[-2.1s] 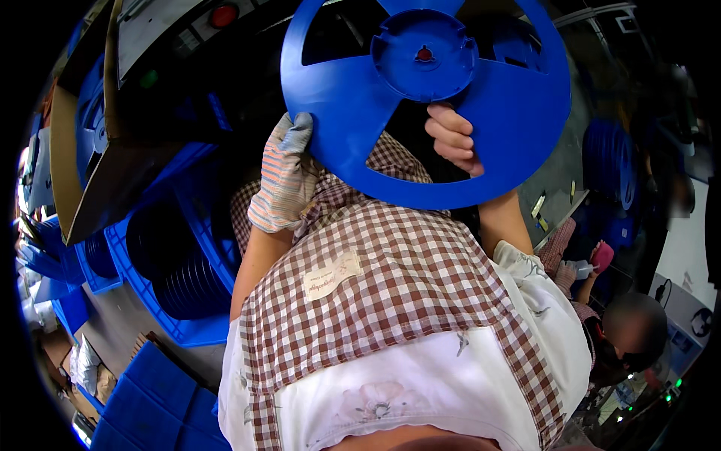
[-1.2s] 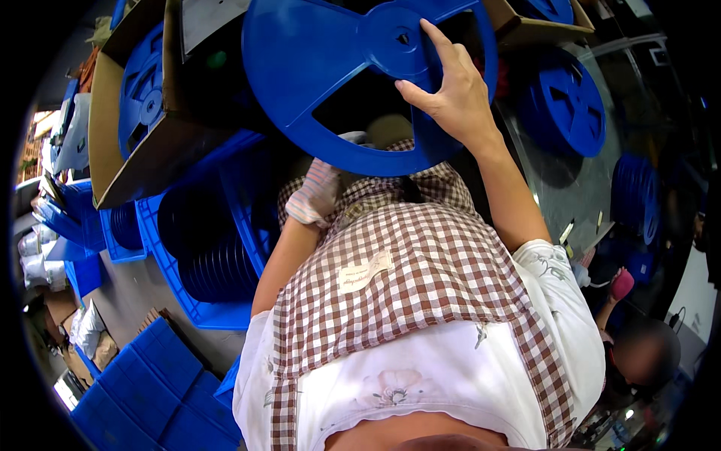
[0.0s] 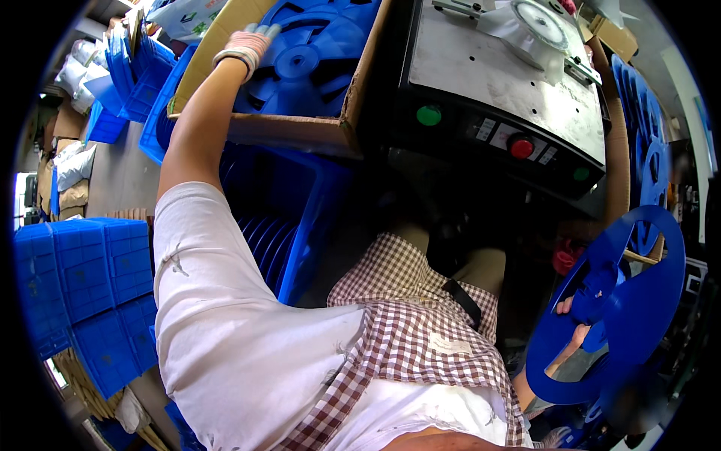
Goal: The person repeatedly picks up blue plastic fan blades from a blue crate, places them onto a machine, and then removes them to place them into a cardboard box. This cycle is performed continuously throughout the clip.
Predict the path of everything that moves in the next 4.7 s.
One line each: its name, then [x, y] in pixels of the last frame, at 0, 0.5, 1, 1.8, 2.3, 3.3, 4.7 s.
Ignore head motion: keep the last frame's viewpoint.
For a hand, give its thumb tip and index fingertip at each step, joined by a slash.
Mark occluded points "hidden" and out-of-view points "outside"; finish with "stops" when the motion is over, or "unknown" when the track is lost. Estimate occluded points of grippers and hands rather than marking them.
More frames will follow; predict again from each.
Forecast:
blue plastic reel half: [603, 295] [619, 242] [562, 191] [497, 180] [536, 194] [588, 175] [522, 2]
blue plastic reel half: [296, 62] [248, 44] [331, 136] [409, 197] [457, 206] [517, 156] [514, 33]
left hand: [255, 46]/[278, 26] [224, 48]/[233, 17] [301, 158]/[307, 102] [482, 252]/[488, 205] [492, 263]/[498, 209] [524, 169]/[554, 185] outside
right hand: [587, 330]/[592, 295] [621, 277]/[602, 244] [550, 258]/[555, 188] [531, 279]/[557, 211] [534, 269]/[540, 198] [598, 256]/[623, 185] outside

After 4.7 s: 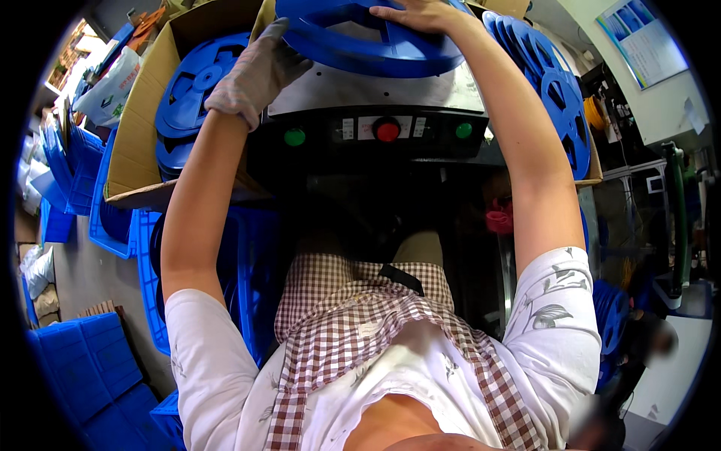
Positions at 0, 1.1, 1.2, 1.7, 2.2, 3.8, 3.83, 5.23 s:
blue plastic reel half: [377, 14] [346, 14] [346, 14] [346, 14] [348, 14] hidden hidden hidden
blue plastic reel half: [372, 47] [352, 43] [352, 43] [352, 43] [347, 30] hidden hidden hidden
blue plastic reel half: hidden [553, 235] [551, 235] [559, 251] [553, 248] [530, 243] [533, 243] [439, 214]
blue plastic reel half: [205, 79] [205, 79] [205, 79] [205, 79] [205, 79] [205, 79] [205, 79] [337, 137]
left hand: [276, 33]/[280, 29] [233, 156]/[228, 126] [247, 148]/[242, 120] [335, 117]/[340, 73] [281, 31]/[294, 13] [89, 250]/[78, 237] [82, 234]/[70, 219] [298, 214]/[327, 171]
right hand: [367, 13]/outside [544, 235]/[564, 230] [541, 241]/[561, 235] [545, 261]/[564, 254] [528, 259]/[548, 242] [523, 250]/[521, 213] [523, 251]/[522, 215] [360, 206]/[379, 143]

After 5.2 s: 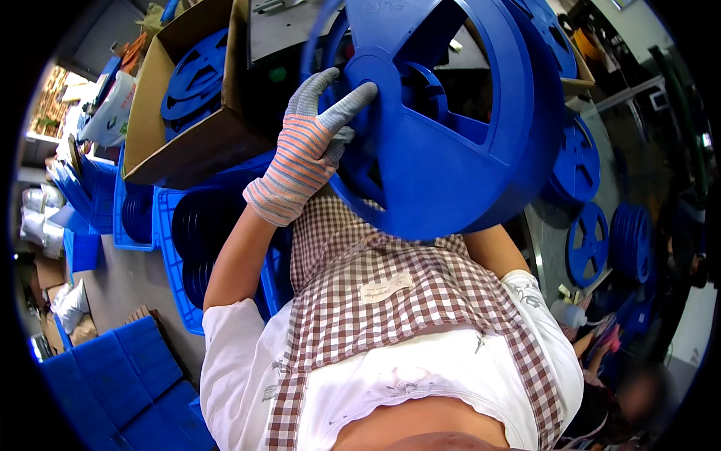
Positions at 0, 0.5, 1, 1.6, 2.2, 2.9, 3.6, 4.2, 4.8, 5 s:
blue plastic reel half: [462, 118] [322, 156] [312, 181] [276, 167] [285, 168] [347, 61] outside stops
blue plastic reel half: [377, 85] [340, 115] [335, 149] [328, 137] [345, 141] [370, 3] outside stops
blue plastic reel half: [575, 158] [575, 158] [575, 158] [575, 158] [575, 158] [575, 158] [575, 158] [575, 158] [589, 167] [591, 179]
left hand: [345, 132]/[362, 87] [321, 142]/[334, 115] [320, 172]/[328, 146] [316, 165]/[315, 142] [324, 158]/[315, 141] [267, 79]/[263, 55] [254, 11]/outside [257, 88]/[224, 66] [250, 43]/[245, 13] [289, 8]/outside
right hand: [398, 127]/[409, 80] [374, 144]/[348, 115] [345, 201]/[356, 153] [345, 148]/[353, 105] [345, 147]/[350, 111] [382, 37]/outside outside [442, 42]/[466, 10] [574, 166]/[600, 177] [587, 181]/[609, 191]

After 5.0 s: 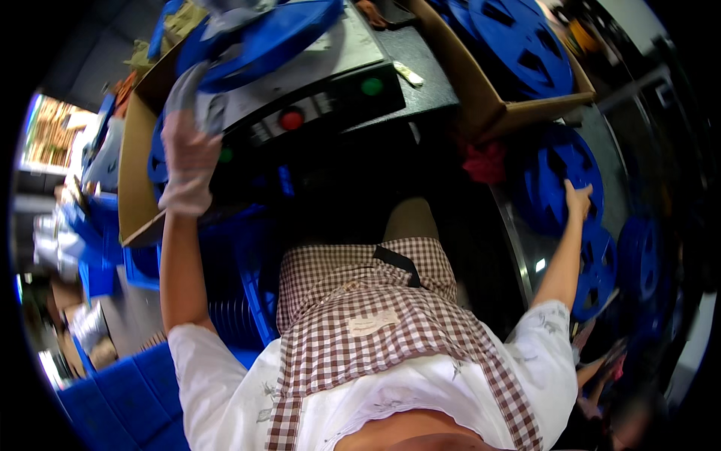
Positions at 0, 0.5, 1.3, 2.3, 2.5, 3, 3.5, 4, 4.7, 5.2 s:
blue plastic reel half: [268, 51] [267, 45] [167, 330] hidden hidden hidden hidden hidden hidden hidden
blue plastic reel half: [257, 28] [254, 28] [150, 335] hidden hidden hidden hidden hidden hidden hidden
blue plastic reel half: [567, 180] [602, 193] [469, 184] [488, 104] [512, 89] [494, 86] [322, 175] [389, 212] [238, 263] [209, 257]
blue plastic reel half: [159, 139] [159, 139] [159, 139] [159, 139] [138, 127] [109, 124] [250, 134] [339, 159] [274, 220] [282, 218]
left hand: [219, 99]/[199, 66] [234, 74]/[243, 43] [144, 306]/[143, 299] [116, 177]/[108, 161] [153, 145]/[141, 131] [103, 158]/[96, 145] [269, 298]/[254, 280] [239, 263]/[278, 223] [287, 268]/[268, 220] [272, 262]/[245, 216]
right hand: [565, 180]/[591, 186] [585, 210]/[592, 192] [542, 186]/[498, 143] [536, 168]/[490, 117] [551, 166]/[511, 115] [485, 164]/[487, 112] [299, 203]/[307, 115] [352, 220]/[342, 178] [297, 276]/[289, 199] [274, 229]/[274, 177]

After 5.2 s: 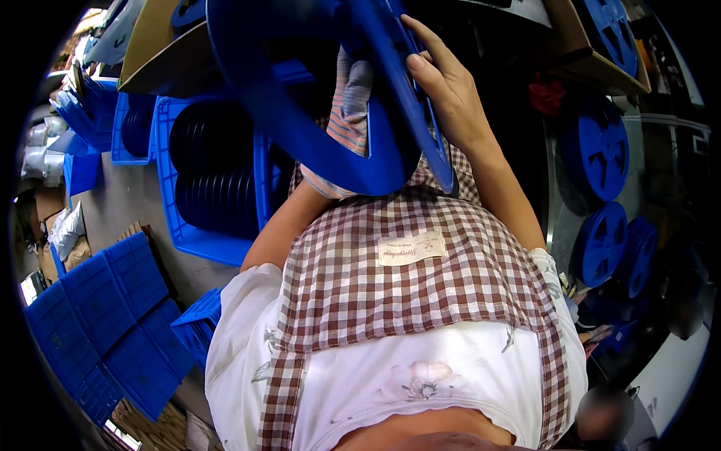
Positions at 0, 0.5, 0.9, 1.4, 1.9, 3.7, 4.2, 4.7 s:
blue plastic reel half: [310, 68] [324, 65] [338, 51] [359, 48] [372, 45] outside stops
blue plastic reel half: [406, 62] [402, 50] [422, 28] [431, 22] [437, 17] outside stops
blue plastic reel half: [603, 147] [603, 147] [603, 147] [603, 147] [603, 147] [603, 147] [603, 147] [613, 160]
left hand: [382, 97]/[356, 47] [383, 78]/[352, 33] [380, 74]/[347, 30] [384, 70]/[338, 21] [388, 70]/[338, 16] outside [288, 19]/outside outside
right hand: [408, 65]/[410, 25] [401, 51]/[399, 18] [398, 44]/[394, 15] [397, 46]/[399, 12] [396, 49]/[398, 10] unknown

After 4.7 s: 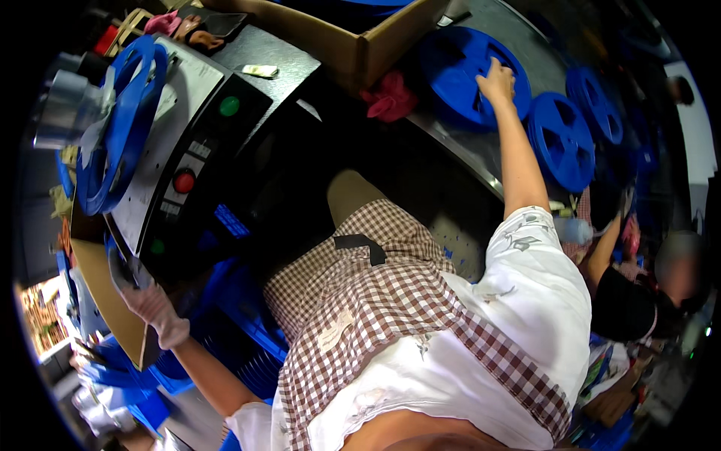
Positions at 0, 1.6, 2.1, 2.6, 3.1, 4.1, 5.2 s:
blue plastic reel half: [133, 130] [192, 449] [203, 361] hidden hidden hidden hidden
blue plastic reel half: [113, 118] outside [195, 368] hidden hidden hidden hidden
blue plastic reel half: [475, 77] [446, 66] [377, 24] [359, 35] [454, 19] [226, 227] [188, 306]
blue plastic reel half: [106, 262] [106, 262] [106, 262] [106, 262] [70, 251] [208, 204] [205, 250]
left hand: [133, 259]/[113, 249] [173, 440]/[160, 439] [194, 373]/[183, 365] [142, 383]/[130, 382] [94, 257]/[78, 250] [232, 322]/[233, 307] [224, 273]/[203, 251]
right hand: [477, 76]/[493, 58] [515, 139]/[427, 87] [473, 100]/[369, 54] [453, 111]/[352, 73] [531, 127]/[423, 61] [251, 183]/[210, 225] [219, 264]/[193, 219]

